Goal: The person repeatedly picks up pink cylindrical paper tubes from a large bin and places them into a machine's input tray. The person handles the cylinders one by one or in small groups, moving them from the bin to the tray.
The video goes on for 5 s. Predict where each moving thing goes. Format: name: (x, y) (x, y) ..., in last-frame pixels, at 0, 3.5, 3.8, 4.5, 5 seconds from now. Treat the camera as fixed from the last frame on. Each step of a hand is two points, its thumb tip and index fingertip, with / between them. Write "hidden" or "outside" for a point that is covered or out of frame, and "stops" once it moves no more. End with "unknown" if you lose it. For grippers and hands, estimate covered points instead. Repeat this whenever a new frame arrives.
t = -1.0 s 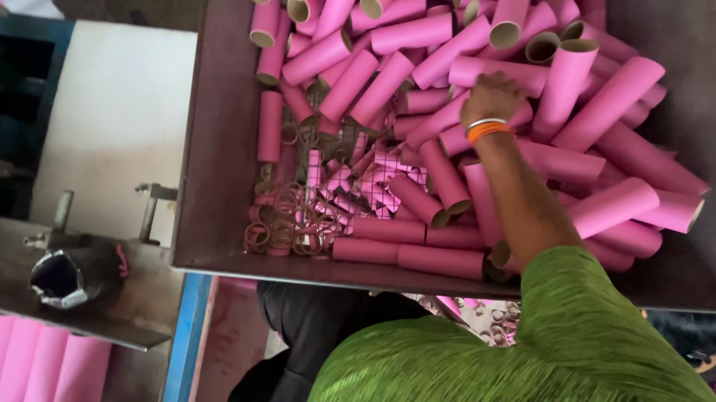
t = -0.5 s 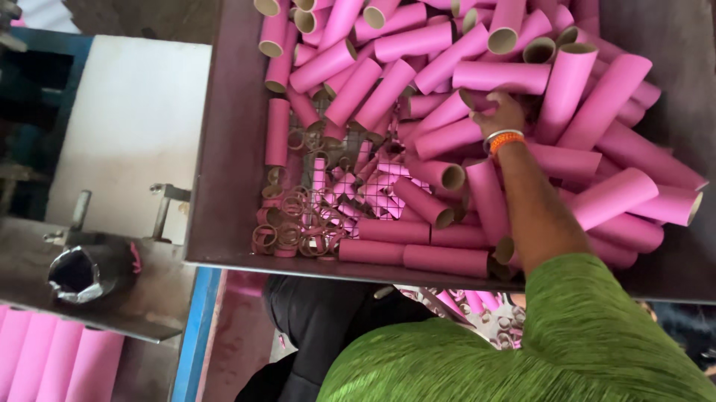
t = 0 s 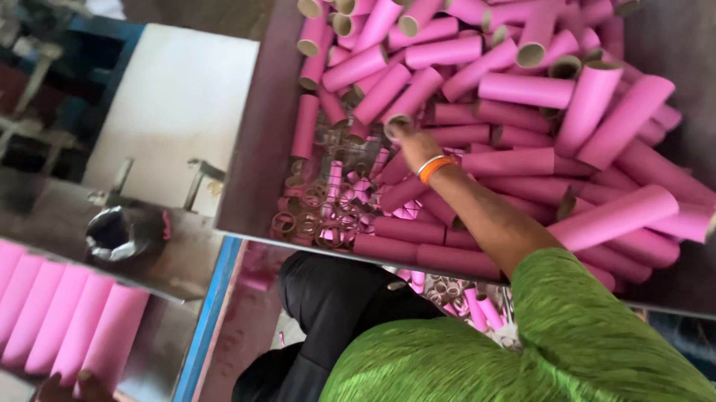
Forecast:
right hand: (403, 133)/(396, 122) (548, 146)/(581, 144) (423, 174)/(444, 157) (442, 203)/(438, 189) (422, 177)/(418, 172)

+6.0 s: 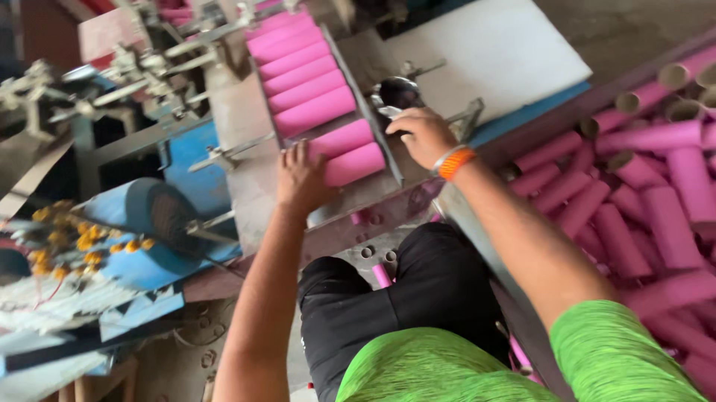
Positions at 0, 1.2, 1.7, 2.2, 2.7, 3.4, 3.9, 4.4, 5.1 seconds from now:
pair of pink paper tubes: (345, 153) (307, 111) (307, 111) (307, 111) (307, 111) hidden hidden hidden hidden
pair of pink paper tubes: hidden (612, 256) (634, 241) (633, 217) (383, 134) (313, 133) (311, 124) (306, 120) (306, 120)
pair of pink paper tubes: hidden hidden hidden hidden hidden hidden (654, 273) (646, 289) (635, 236)
right hand: (406, 139)/(395, 133) (665, 284)/(659, 279) (674, 263)/(675, 261) (681, 225)/(678, 219) (431, 116)/(421, 113) (610, 218)/(611, 210) (614, 302)/(646, 286) (671, 307)/(703, 302) (694, 227)/(699, 218)

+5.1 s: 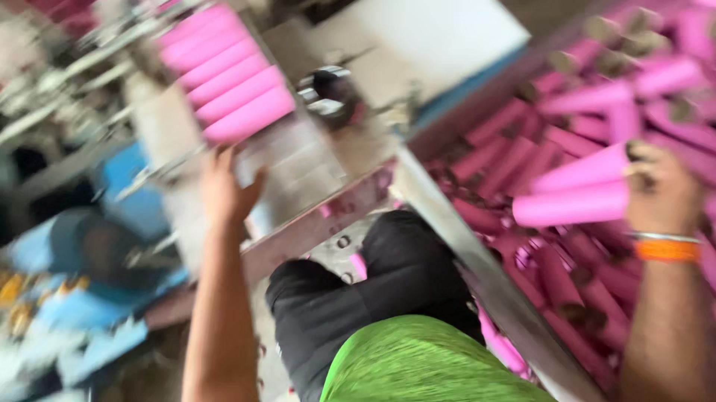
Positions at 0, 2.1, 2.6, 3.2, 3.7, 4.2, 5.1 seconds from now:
pair of pink paper tubes: (573, 190) (250, 105) (250, 105) (250, 105) hidden hidden hidden
pair of pink paper tubes: hidden (536, 195) (324, 127) (290, 145) (262, 115) (251, 107) (251, 107)
pair of pink paper tubes: hidden hidden hidden hidden (487, 156) (483, 168) (519, 215)
left hand: (261, 171)/(237, 148) (277, 167)/(247, 146) (308, 190)/(276, 145) (278, 186)/(262, 151) (275, 167)/(249, 126) (273, 164)/(247, 128) (270, 170)/(239, 143)
right hand: (626, 174)/(629, 164) (568, 170)/(582, 155) (334, 97)/(332, 70) (520, 138)/(525, 130) (491, 154)/(518, 120) (498, 153)/(499, 146) (501, 201)/(496, 201)

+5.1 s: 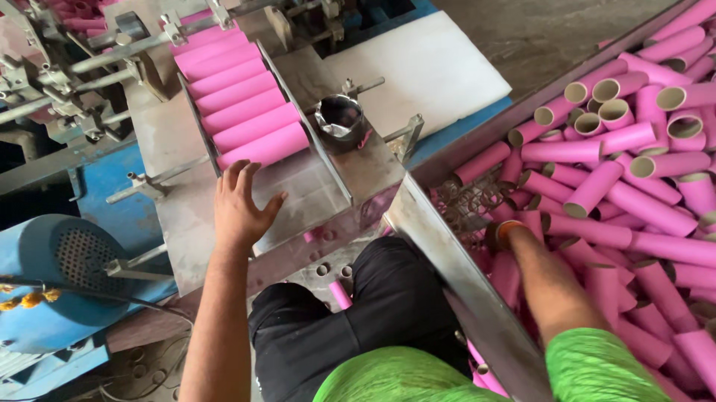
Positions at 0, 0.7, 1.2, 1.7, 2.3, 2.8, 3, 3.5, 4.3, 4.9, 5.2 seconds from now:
pair of pink paper tubes: (501, 262) (424, 140) (298, 161) (273, 131) (274, 126) (274, 126) (274, 126) (274, 126) hidden hidden hidden
pair of pink paper tubes: hidden hidden hidden (516, 256) (516, 260) (594, 234) (539, 173) (328, 166) (278, 152) (288, 133) (288, 133)
pair of pink paper tubes: hidden hidden hidden hidden hidden hidden hidden hidden hidden (464, 269) (484, 254)
left hand: (283, 195)/(257, 165) (312, 200)/(280, 162) (301, 200)/(287, 174) (265, 169)/(246, 146) (273, 166)/(251, 147) (270, 173)/(248, 154) (294, 192)/(268, 159) (318, 203)/(295, 144) (268, 172)/(244, 149) (255, 170)/(233, 157) (259, 169)/(240, 152)
right hand: (486, 248)/(481, 247) (469, 123)/(476, 101) (385, 146)/(390, 145) (559, 266)/(565, 253) (521, 269)/(524, 270) (636, 236)/(628, 225) (606, 177)/(603, 162) (365, 150)/(348, 134) (554, 285)/(550, 281) (492, 249)/(486, 243) (445, 266)/(442, 259)

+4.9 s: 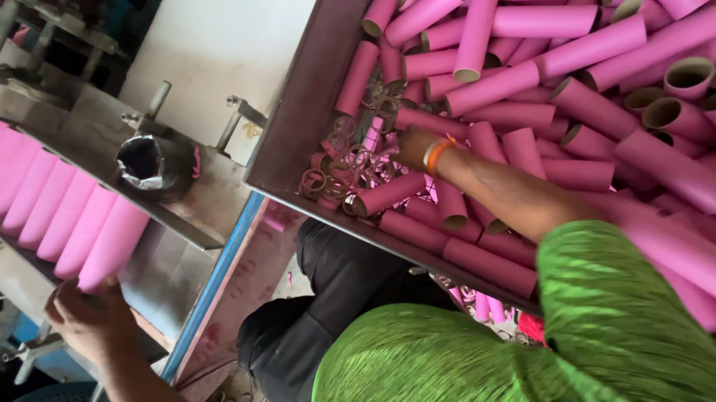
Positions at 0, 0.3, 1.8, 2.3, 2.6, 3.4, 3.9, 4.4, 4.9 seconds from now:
pair of pink paper tubes: (392, 192) (399, 164) (151, 242) (116, 258) (111, 244) (111, 244) (111, 244) hidden hidden
pair of pink paper tubes: hidden hidden hidden (453, 146) (459, 142) (346, 103) (130, 287) (117, 268) (118, 254)
pair of pink paper tubes: hidden hidden hidden hidden hidden hidden hidden (433, 179) (452, 160)
left hand: (116, 281)/(86, 289) (118, 279)/(87, 280) (177, 272)/(143, 263) (141, 291)/(104, 295) (143, 291)/(111, 292) (153, 290)/(112, 291) (182, 294)/(134, 286) (159, 292)/(109, 285) (129, 299)/(92, 297)
right hand: (402, 155)/(395, 152) (370, 206)/(364, 201) (243, 136)/(238, 128) (470, 144)/(485, 122) (471, 129)/(489, 113) (383, 58)/(383, 44) (158, 225)/(149, 212) (419, 111)/(422, 103) (435, 203)/(427, 198)

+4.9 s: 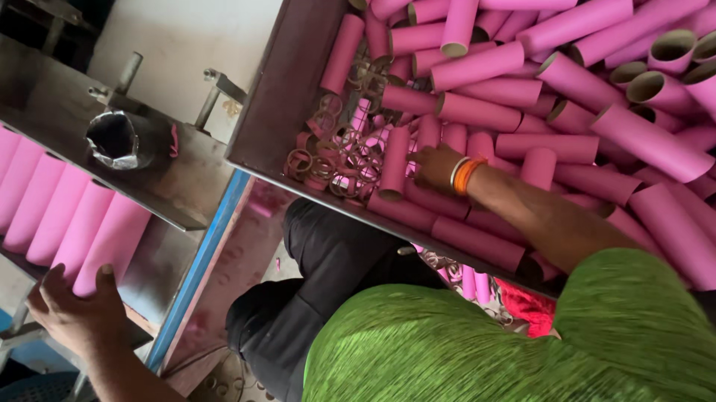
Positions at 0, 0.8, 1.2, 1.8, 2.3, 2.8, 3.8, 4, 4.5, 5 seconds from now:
pair of pink paper tubes: (98, 237) (45, 277) (45, 277) hidden hidden hidden hidden hidden hidden hidden
pair of pink paper tubes: (442, 143) (254, 103) (154, 261) (128, 258) (101, 246) (101, 246) (101, 246) hidden hidden hidden
pair of pink paper tubes: hidden hidden hidden hidden (471, 169) (463, 145) (164, 261) (154, 258) (134, 264) (110, 244)
left hand: (110, 285)/(70, 283) (124, 285)/(82, 287) (178, 301)/(133, 290) (147, 286)/(107, 280) (115, 295)/(89, 295) (140, 287)/(103, 285) (183, 299)/(142, 286) (182, 294)/(143, 285) (107, 310)/(105, 313) (108, 298)/(121, 313)
right hand: (425, 187)/(416, 182) (307, 71)/(297, 67) (199, 202)/(180, 209) (450, 122)/(443, 116) (483, 207)/(462, 175) (470, 142)/(469, 118) (180, 228)/(131, 235) (233, 153)/(188, 152) (441, 161)/(431, 140) (379, 138)/(378, 129)

